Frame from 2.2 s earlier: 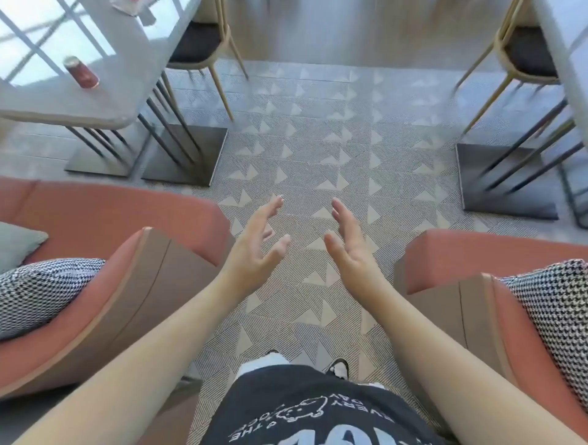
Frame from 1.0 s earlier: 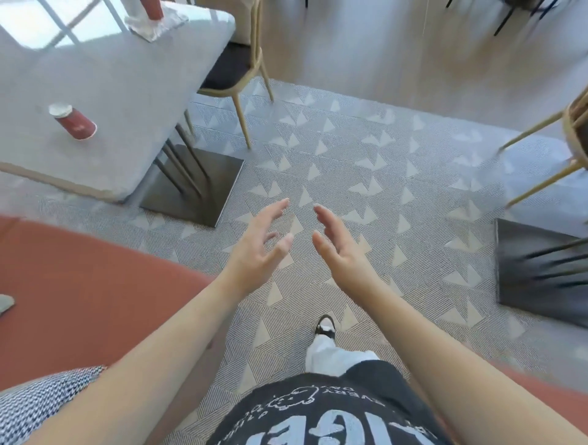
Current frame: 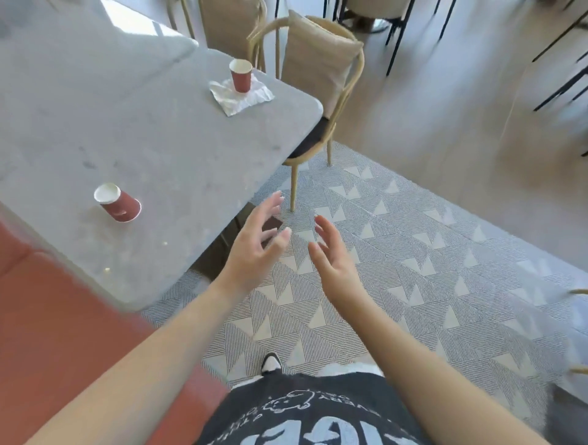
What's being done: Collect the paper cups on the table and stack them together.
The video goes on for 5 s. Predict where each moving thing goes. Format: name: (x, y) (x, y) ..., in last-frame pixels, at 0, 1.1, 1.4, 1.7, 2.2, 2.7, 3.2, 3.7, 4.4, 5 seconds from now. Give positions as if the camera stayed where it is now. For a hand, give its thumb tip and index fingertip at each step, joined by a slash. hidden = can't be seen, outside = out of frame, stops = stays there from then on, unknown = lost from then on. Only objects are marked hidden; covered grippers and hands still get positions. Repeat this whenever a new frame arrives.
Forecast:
red paper cup: (119, 203) (119, 203) (119, 203) (127, 201) (147, 144) (164, 120) (193, 108) (220, 64) (228, 74) (234, 84)
red paper cup: (241, 76) (241, 76) (241, 76) (241, 76) (241, 76) (241, 76) (241, 76) (241, 76) (235, 46) (236, 59)
left hand: (286, 227)/(282, 193) (163, 125)/(135, 113) (130, 141)/(100, 132) (139, 199)/(111, 170) (154, 140)/(134, 130) (181, 122)/(164, 111) (207, 114)/(187, 95) (237, 66)/(216, 53) (245, 72)/(225, 63) (248, 81)/(231, 68)
right hand: (305, 241)/(314, 216) (190, 141)/(186, 127) (151, 138)/(145, 123) (150, 132)/(147, 122) (163, 124)/(162, 120) (160, 116)/(166, 119) (209, 71)/(201, 75) (247, 68)/(245, 58) (242, 48)/(243, 50) (242, 57)/(240, 52)

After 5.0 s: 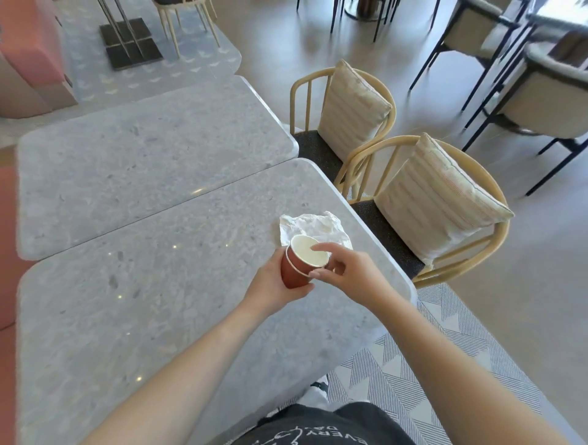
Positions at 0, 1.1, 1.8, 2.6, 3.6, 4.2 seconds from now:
red paper cup: (294, 273) (490, 394) outside outside outside outside
red paper cup: (307, 254) (529, 399) outside outside outside outside
left hand: (312, 287)/(296, 257) outside/(538, 382) outside outside outside outside
right hand: (310, 271)/(313, 254) outside/(563, 377) outside outside outside outside

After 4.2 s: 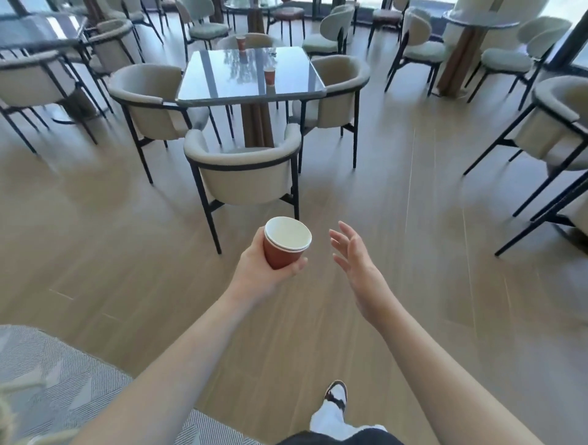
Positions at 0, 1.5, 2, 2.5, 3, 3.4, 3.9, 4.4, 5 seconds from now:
red paper cup: (283, 251) (340, 94) (353, 65) (327, 57) (312, 51) (303, 46) (278, 55) (265, 58) (273, 59)
red paper cup: (288, 234) (342, 86) (355, 59) (327, 50) (313, 45) (302, 41) (276, 51) (263, 54) (272, 55)
red paper cup: (269, 76) (269, 76) (269, 76) (269, 76) (269, 76) (269, 76) (269, 76) (269, 75) (274, 40)
left hand: (306, 261)/(285, 230) (351, 98)/(338, 84) (364, 67)/(351, 59) (337, 59)/(323, 51) (320, 56)/(311, 46) (311, 47)/(297, 41) (286, 55)/(272, 52) (272, 58)/(259, 55) (280, 59)/(268, 56)
right hand: (349, 236)/(336, 223) (373, 69)/(364, 74) (383, 49)/(375, 53) (350, 37)/(343, 43) (332, 26)/(325, 34) (319, 23)/(310, 34) (285, 45)/(281, 51) (274, 73)/(274, 76) (281, 33)/(281, 37)

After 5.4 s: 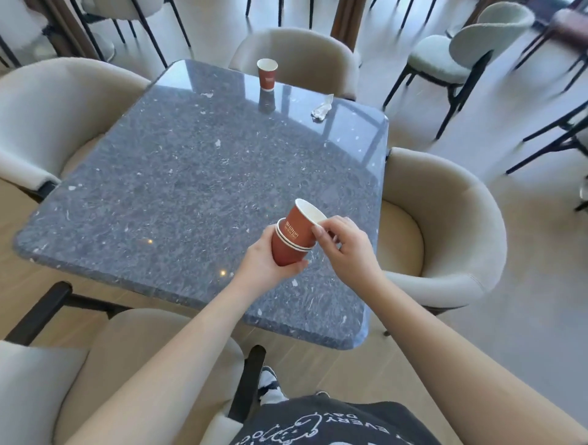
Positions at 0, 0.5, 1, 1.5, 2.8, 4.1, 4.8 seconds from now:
red paper cup: (288, 250) (387, 265) (541, 301) outside outside (554, 69) (475, 43)
red paper cup: (302, 223) (391, 254) (546, 290) outside outside (543, 66) (464, 42)
left hand: (304, 263)/(286, 228) (406, 287)/(400, 248) (556, 328)/(550, 285) outside outside (567, 75)/(548, 62) (487, 45)/(468, 38)
right hand: (315, 230)/(316, 239) (399, 244)/(390, 225) outside outside outside outside/(576, 45) (504, 13)/(482, 21)

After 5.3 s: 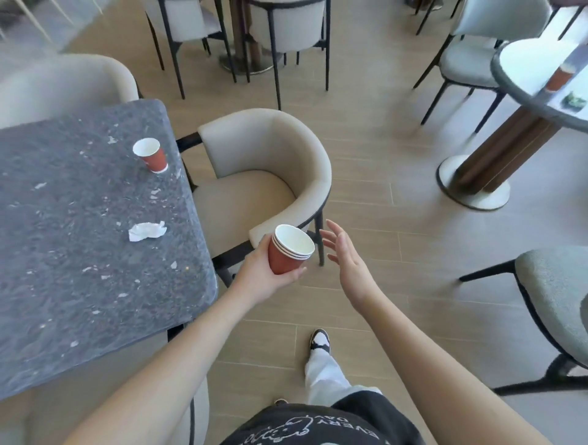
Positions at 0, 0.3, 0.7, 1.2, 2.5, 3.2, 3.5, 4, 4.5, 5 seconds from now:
red paper cup: (287, 256) (254, 208) (178, 204) (122, 198) (127, 190) (195, 177) (263, 154) (396, 144) (461, 134) (495, 110)
red paper cup: (294, 240) (256, 192) (174, 189) (119, 184) (124, 179) hidden hidden hidden hidden hidden
red paper cup: (151, 155) (151, 155) (151, 155) (151, 155) (117, 147) (197, 160) (267, 142) (406, 134) (474, 128) (509, 106)
left hand: (306, 269)/(283, 240) (275, 215)/(248, 196) (200, 206)/(168, 195) (145, 198)/(112, 192) (147, 185)/(116, 185) (215, 183)/(190, 166) (283, 159)/(264, 138) (409, 156)/(394, 131) (467, 147)/(464, 125) (501, 118)/(500, 107)
right hand: (339, 232)/(325, 221) (302, 163)/(286, 163) (211, 147)/(200, 159) (143, 158)/(140, 151) (126, 143)/(130, 146) (191, 146)/(190, 142) (268, 127)/(263, 126) (435, 117)/(426, 116) (509, 118)/(500, 119) (541, 108)/(536, 111)

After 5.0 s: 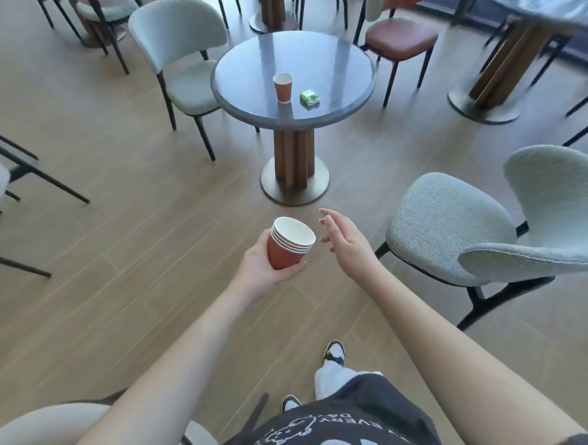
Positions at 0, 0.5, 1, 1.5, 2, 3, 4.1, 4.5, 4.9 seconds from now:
red paper cup: (287, 250) (305, 164) (293, 120) (267, 82) (268, 62) (254, 54) (272, 56) (317, 44) (404, 66)
red paper cup: (294, 232) (310, 148) (297, 106) (269, 69) (269, 50) (260, 46) hidden hidden hidden
red paper cup: (283, 88) (283, 88) (283, 88) (283, 88) (283, 88) (277, 29) (279, 43) (328, 32) (425, 51)
left hand: (304, 266)/(285, 235) (320, 176)/(301, 151) (307, 128)/(290, 109) (278, 87)/(265, 77) (279, 66)/(263, 58) (264, 59)/(255, 49) (276, 64)/(274, 48) (321, 51)/(324, 40) (403, 73)/(417, 62)
right hand: (327, 218)/(320, 210) (338, 139)/(333, 132) (327, 90)/(325, 88) (297, 57)/(296, 58) (291, 69)/(292, 70) (288, 30)/(282, 31) (287, 32)/(282, 35) (355, 43)/(355, 42) (451, 75)/(453, 75)

